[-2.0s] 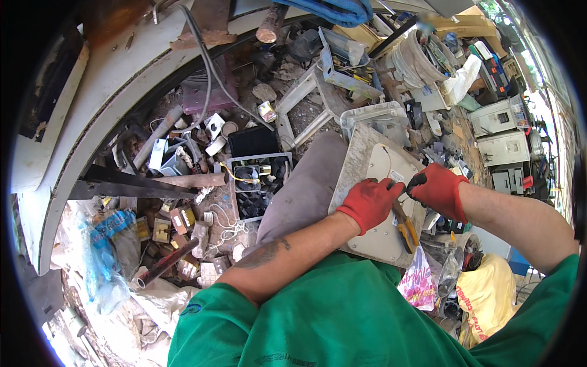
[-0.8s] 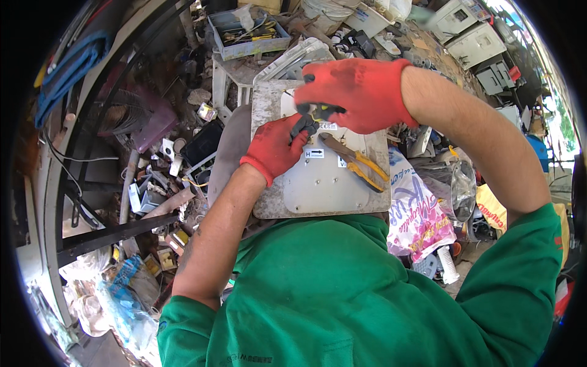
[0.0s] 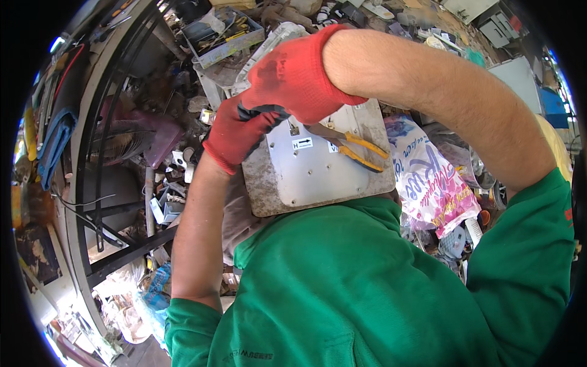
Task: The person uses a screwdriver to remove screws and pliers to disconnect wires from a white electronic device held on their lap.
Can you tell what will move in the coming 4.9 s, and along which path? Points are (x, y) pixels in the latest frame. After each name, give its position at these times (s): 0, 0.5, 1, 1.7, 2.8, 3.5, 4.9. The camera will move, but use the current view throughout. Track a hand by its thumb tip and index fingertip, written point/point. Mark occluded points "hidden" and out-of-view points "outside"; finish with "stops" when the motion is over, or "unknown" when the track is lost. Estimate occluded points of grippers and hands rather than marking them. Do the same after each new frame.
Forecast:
white square electronic panel: (316, 151) (312, 151) (313, 151) (310, 145) (310, 145) (303, 141) (296, 132)
yellow and black screwdriver: hidden hidden hidden hidden hidden (272, 99) (313, 105)
left hand: (277, 119)/(278, 106) (289, 111)/(279, 99) (293, 111)/(286, 103) (293, 105)/(283, 112) (289, 115)/(281, 108) (295, 115)/(284, 106) (261, 120)/(235, 98)
right hand: (305, 105)/(278, 101) (296, 111)/(267, 96) (300, 107)/(265, 88) (282, 101)/(265, 82) (286, 107)/(268, 89) (290, 108)/(259, 95) (347, 97)/(335, 96)

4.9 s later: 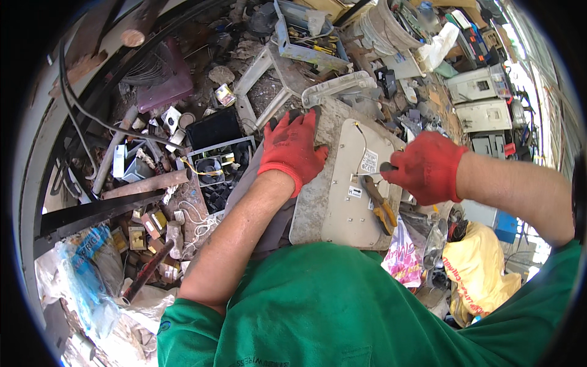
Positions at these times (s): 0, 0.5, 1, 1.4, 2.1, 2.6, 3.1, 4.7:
white square electronic panel: (349, 179) (348, 189) (351, 183) (355, 186) (356, 190) (357, 194) (364, 203) (367, 212)
yellow and black screwdriver: (383, 172) (372, 162) (389, 169) (391, 166) hidden hidden hidden hidden
left hand: (322, 149)/(308, 111) (364, 174)/(367, 165) (360, 170)/(370, 165) (358, 170)/(363, 164) (361, 172)/(362, 165) (359, 171)/(360, 162) (360, 169)/(364, 160) (353, 171)/(356, 136)
right hand: (414, 184)/(403, 176) (397, 184)/(394, 177) (402, 177)/(408, 159) (402, 175)/(388, 157) (403, 172)/(387, 157) (399, 175)/(384, 157) (389, 179)/(377, 160) (386, 174)/(366, 153)

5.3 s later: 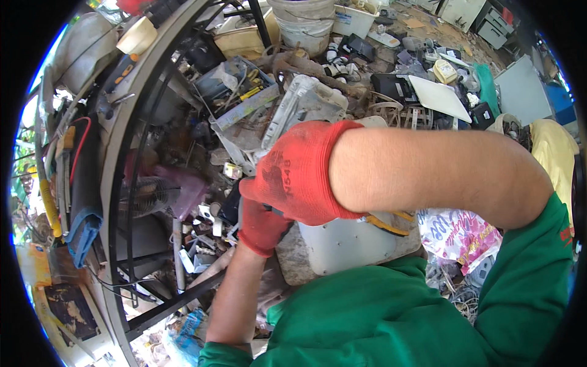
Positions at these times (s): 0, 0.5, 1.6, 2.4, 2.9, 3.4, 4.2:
white square electronic panel: (341, 234) (342, 236) (348, 228) (342, 227) (346, 196) (348, 194) (334, 208)
yellow and black screwdriver: hidden hidden hidden hidden (402, 192) (407, 181) (407, 192)
left hand: (301, 195)/(293, 174) (309, 201)/(296, 168) (300, 192)/(283, 163) (305, 213)/(304, 194) (300, 216)/(297, 202) (303, 215)/(299, 204) (285, 232)/(275, 216)
right hand: (306, 201)/(283, 191) (316, 208)/(290, 200) (306, 194)/(283, 170) (342, 206)/(318, 198) (412, 203)/(411, 186) (411, 203)/(420, 184) (417, 208)/(422, 189)

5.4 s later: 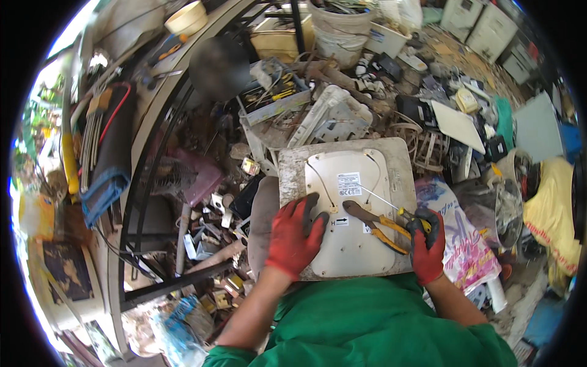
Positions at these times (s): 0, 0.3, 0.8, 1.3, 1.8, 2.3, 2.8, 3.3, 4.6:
white square electronic panel: (347, 209) (353, 207) (360, 202) (360, 200) (358, 199) (358, 199) (345, 207) (344, 212) (342, 204)
yellow and black screwdriver: (407, 217) (404, 214) (398, 215) (394, 217) (386, 214) (384, 214) (396, 218) (387, 244) (366, 257)
left hand: (323, 222)/(315, 199) (322, 203)/(325, 199) (322, 200)/(328, 210) (326, 172)/(322, 192) (312, 171)/(305, 196) (315, 169)/(309, 195) (321, 213)/(322, 196) (329, 221)/(325, 198) (324, 220)/(328, 203)
right hand: (417, 231)/(420, 212) (413, 231)/(417, 214) (406, 232)/(413, 214) (399, 234)/(409, 213) (391, 236)/(395, 217) (390, 236)/(394, 218) (404, 238)/(408, 213) (395, 258)/(396, 239) (303, 86)/(289, 72)

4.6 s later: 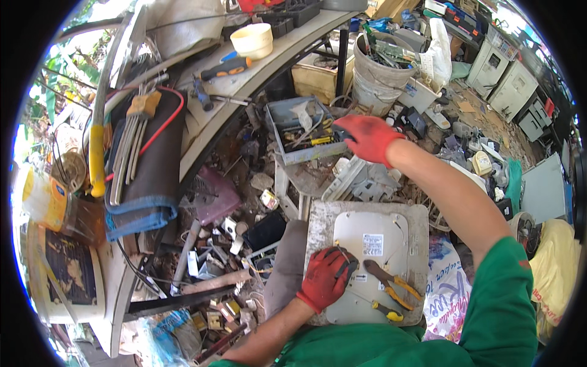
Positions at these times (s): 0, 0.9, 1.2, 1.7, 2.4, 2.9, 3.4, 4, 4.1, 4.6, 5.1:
second yellow and black screwdriver: hidden hidden (365, 119) (393, 291) (394, 276) (385, 276) (394, 273) (394, 278) (395, 281) (389, 287) (387, 288)
left hand: (345, 271)/(351, 257) (342, 271)/(349, 255) (338, 269)/(346, 253) (341, 262)/(349, 253) (335, 257)/(342, 250) (335, 258)/(341, 253) (343, 272)/(349, 253) (350, 273)/(353, 256) (348, 269)/(352, 256) (345, 263)/(354, 253) (343, 256)/(347, 245)
right hand: (348, 141)/(337, 123) (323, 143)/(312, 122) (374, 135)/(367, 111) (393, 312)/(400, 297) (396, 293)/(400, 278) (396, 295)/(395, 282) (400, 284)/(399, 272) (402, 291)/(404, 272) (401, 297)/(404, 278) (392, 298)/(397, 285) (390, 296)/(391, 282)

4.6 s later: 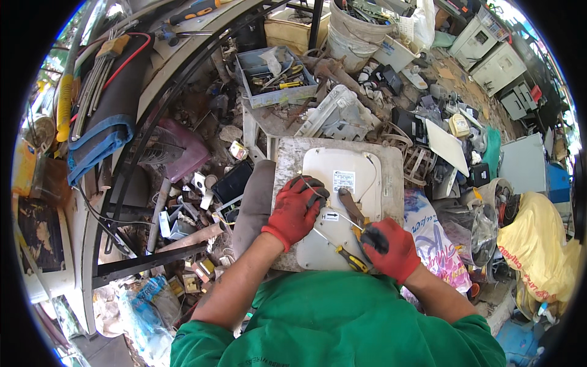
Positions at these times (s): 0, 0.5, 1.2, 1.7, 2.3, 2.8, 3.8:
second yellow and black screwdriver: (363, 230) (361, 230) (351, 234) (348, 237) (340, 230) (346, 221) (371, 232)
left hand: (315, 204)/(324, 193) (313, 197)/(317, 186) (319, 190)/(321, 184) (322, 187)/(324, 183) (319, 184)/(321, 180) (316, 187)/(318, 181) (327, 211)/(322, 187)
right hand: (367, 242)/(372, 228) (365, 239)/(365, 224) (349, 259)/(354, 236) (347, 258)/(353, 242) (337, 251)/(346, 238) (347, 235)/(351, 222) (359, 262)/(380, 225)

